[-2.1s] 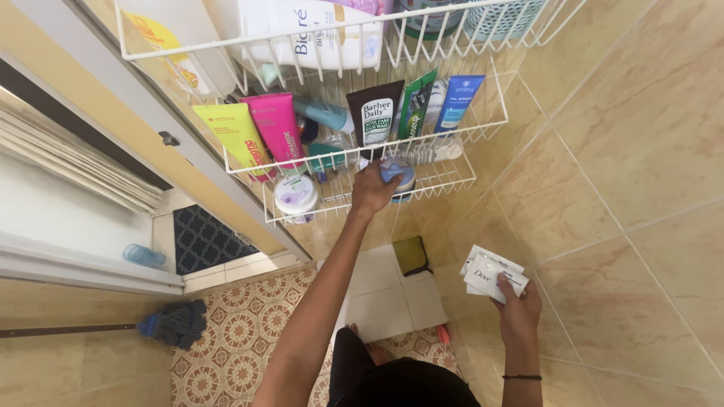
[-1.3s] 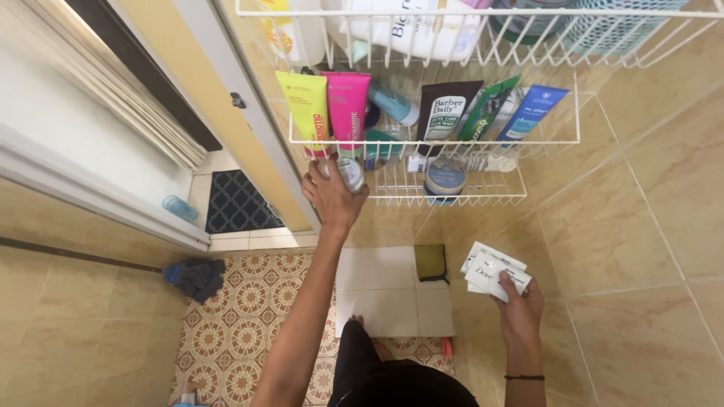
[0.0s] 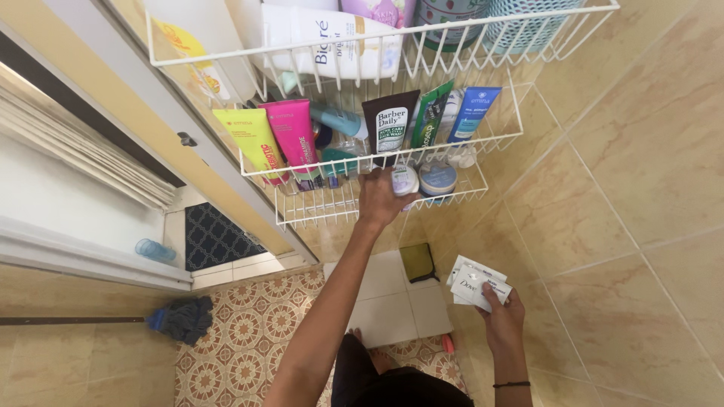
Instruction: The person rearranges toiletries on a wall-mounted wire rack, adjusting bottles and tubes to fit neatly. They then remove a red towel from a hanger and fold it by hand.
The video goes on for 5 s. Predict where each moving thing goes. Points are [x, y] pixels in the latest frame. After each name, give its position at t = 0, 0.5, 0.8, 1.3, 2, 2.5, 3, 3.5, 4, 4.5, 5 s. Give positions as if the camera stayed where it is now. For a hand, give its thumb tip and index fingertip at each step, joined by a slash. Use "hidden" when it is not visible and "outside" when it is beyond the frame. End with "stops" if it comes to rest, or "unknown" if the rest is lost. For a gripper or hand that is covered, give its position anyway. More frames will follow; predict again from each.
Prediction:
round blue jar: [437, 179] [453, 175] [453, 182] stops
bunch of white Dove sachets: [477, 284] [482, 287] [481, 284] [478, 284] [476, 285] [473, 283] [446, 265] [393, 240] [365, 236] [372, 224] [369, 221]
clear bottle with purple label: [326, 181] [326, 181] [326, 181] [328, 184] [342, 192] [346, 183] [335, 185] [335, 200] stops
left hand: [417, 198]/[396, 170] [426, 195]/[404, 163] [425, 197]/[403, 164] [322, 191]/[320, 182] [330, 183]/[327, 168] [339, 199]/[338, 181] [334, 203]/[337, 199] [371, 247]/[367, 226] [334, 228]/[340, 227] [325, 193]/[318, 188] [345, 217]/[340, 207]
right hand: [488, 285]/[492, 282] [492, 289]/[495, 287] [491, 286]/[495, 283] [486, 286]/[491, 282] [485, 286]/[490, 283] [482, 285]/[486, 281] [457, 265]/[460, 259] [407, 240]/[408, 229] [382, 240]/[383, 233] [382, 225]/[386, 218] [380, 224]/[385, 218]

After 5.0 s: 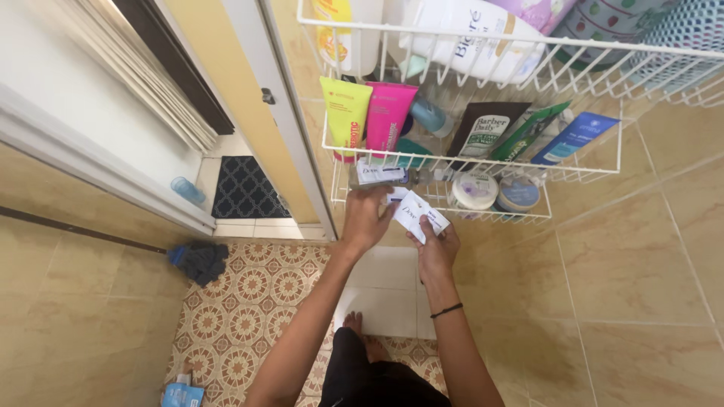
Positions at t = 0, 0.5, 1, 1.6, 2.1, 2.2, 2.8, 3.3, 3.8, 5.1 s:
bunch of white Dove sachets: [416, 214] [425, 218] [417, 220] [378, 181] [362, 179] [360, 178] [368, 182] [381, 177] stops
left hand: [395, 204]/[392, 192] [360, 184]/[362, 176] [364, 170]/[365, 159] [316, 182]/[317, 177] [300, 190]/[301, 185] [300, 190]/[301, 185] [308, 188]/[309, 182] [364, 172]/[362, 155] stops
right hand: [424, 219]/[429, 214] [435, 224]/[439, 213] [428, 225]/[429, 212] [398, 174]/[404, 168] [377, 176]/[389, 171] [373, 178]/[389, 180] [376, 188]/[391, 180] [391, 205]/[394, 193] [466, 169]/[464, 162] [424, 126]/[438, 114]

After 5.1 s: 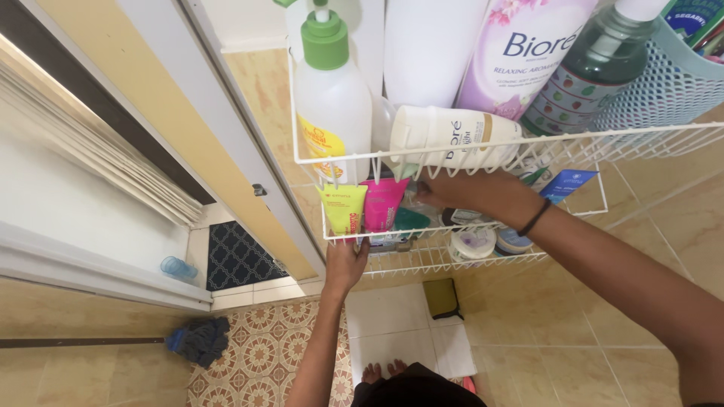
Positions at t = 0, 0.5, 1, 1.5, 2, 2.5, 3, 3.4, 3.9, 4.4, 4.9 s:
light blue tube with white cap: [420, 190] [420, 186] [419, 185] [424, 184] [434, 181] [428, 182] [432, 182] [443, 187] stops
left hand: [366, 240]/[361, 224] [366, 240]/[362, 222] [366, 240]/[361, 222] [366, 242]/[361, 221] [366, 241]/[360, 223] [367, 242]/[357, 216] [366, 243]/[357, 219] [323, 244]/[325, 234] [322, 182]/[326, 160] [329, 186]/[325, 156] [334, 188]/[324, 162]
right hand: [422, 192]/[433, 179] [436, 194]/[437, 182] [435, 181]/[433, 159] [438, 185]/[438, 165] [447, 180]/[449, 172] [449, 170]/[445, 170] [453, 173]/[448, 168] [475, 202]/[477, 188] [403, 192]/[401, 194] [399, 192]/[406, 187] [422, 177]/[423, 175]

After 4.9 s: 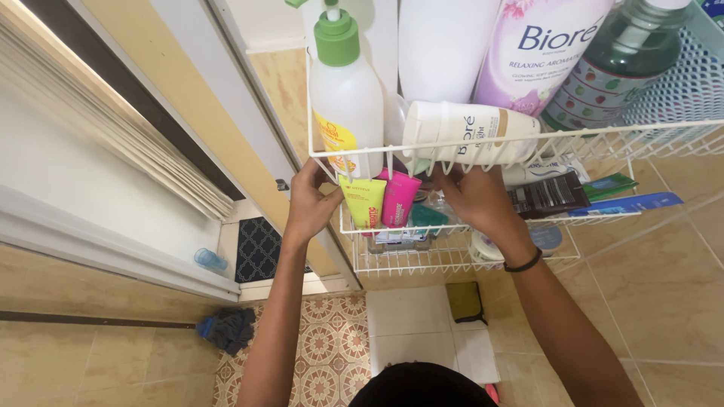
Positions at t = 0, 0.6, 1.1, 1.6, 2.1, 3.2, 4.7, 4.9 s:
left hand: [350, 183]/[341, 158] [354, 176]/[342, 153] [357, 180]/[345, 152] [358, 181]/[339, 148] [336, 179]/[331, 165] [488, 239]/[466, 211] [422, 256]/[419, 251] [369, 224]/[333, 204]
right hand: [437, 175]/[438, 173] [449, 165]/[451, 165] [439, 168]/[442, 165] [432, 170]/[441, 162] [530, 165]/[540, 163] [495, 171]/[496, 152] [490, 197]/[528, 175] [424, 219]/[442, 187]

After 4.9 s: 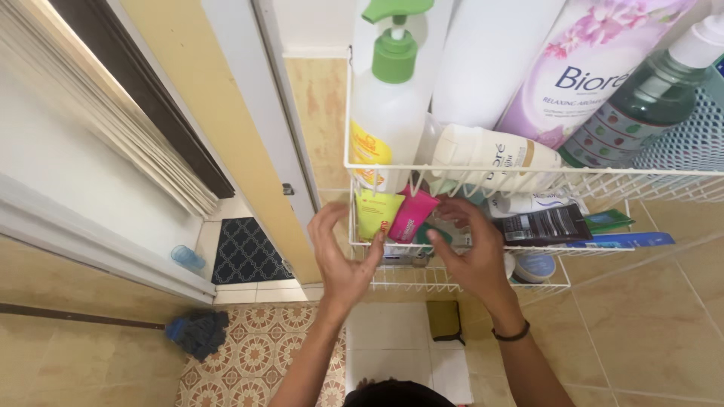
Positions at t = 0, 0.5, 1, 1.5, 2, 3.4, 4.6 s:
neon yellow tube: [377, 214] [372, 212] [365, 213] [367, 212] [369, 214] [396, 212] [396, 212]
hot pink tube: [413, 214] [411, 212] [405, 213] [409, 214] [413, 216] [437, 212] [437, 212]
dark brown Barber Daily tube: [541, 226] [541, 226] [541, 226] [541, 226] [541, 226] [531, 201] [548, 219]
green Closeup toothpaste tube: [605, 222] [605, 222] [605, 222] [605, 222] [605, 222] [605, 222] [635, 224]
left hand: [376, 232]/[343, 210] [374, 231]/[363, 206] [370, 230]/[358, 205] [369, 230]/[357, 202] [369, 231]/[357, 202] [534, 210]/[548, 187] [581, 249]/[612, 226]
right hand: [433, 231]/[453, 201] [405, 227]/[422, 203] [407, 228]/[419, 197] [408, 228]/[417, 196] [409, 232]/[418, 202] [612, 342]/[620, 334] [588, 315]/[589, 307]

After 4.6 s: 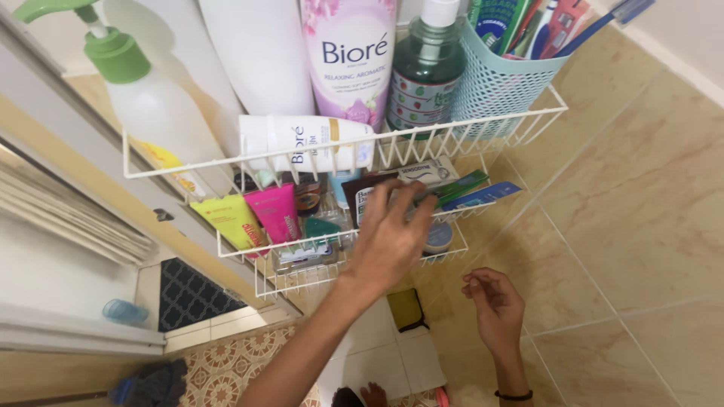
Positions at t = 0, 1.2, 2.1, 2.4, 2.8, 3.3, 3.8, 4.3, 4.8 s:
green Closeup toothpaste tube: [455, 188] hidden hidden hidden [410, 190] stops
blue Emina tube: [481, 197] [481, 197] [481, 197] [481, 197] [478, 186] [454, 188] [448, 187] stops
left hand: [417, 220]/[430, 194] [442, 186]/[459, 174] [424, 189]/[436, 173] [434, 188]/[443, 167] [426, 249]/[436, 233] [374, 290]/[376, 273] [369, 274]/[350, 230] [380, 285]/[362, 239] [379, 292]/[365, 245]
right hand: [474, 281]/[473, 273] [473, 288]/[470, 281] [479, 285]/[479, 278] [503, 237]/[532, 213] [489, 192]/[505, 176] [466, 187]/[472, 166] [461, 183]/[466, 160] [457, 183]/[461, 162] [445, 193]/[458, 158]

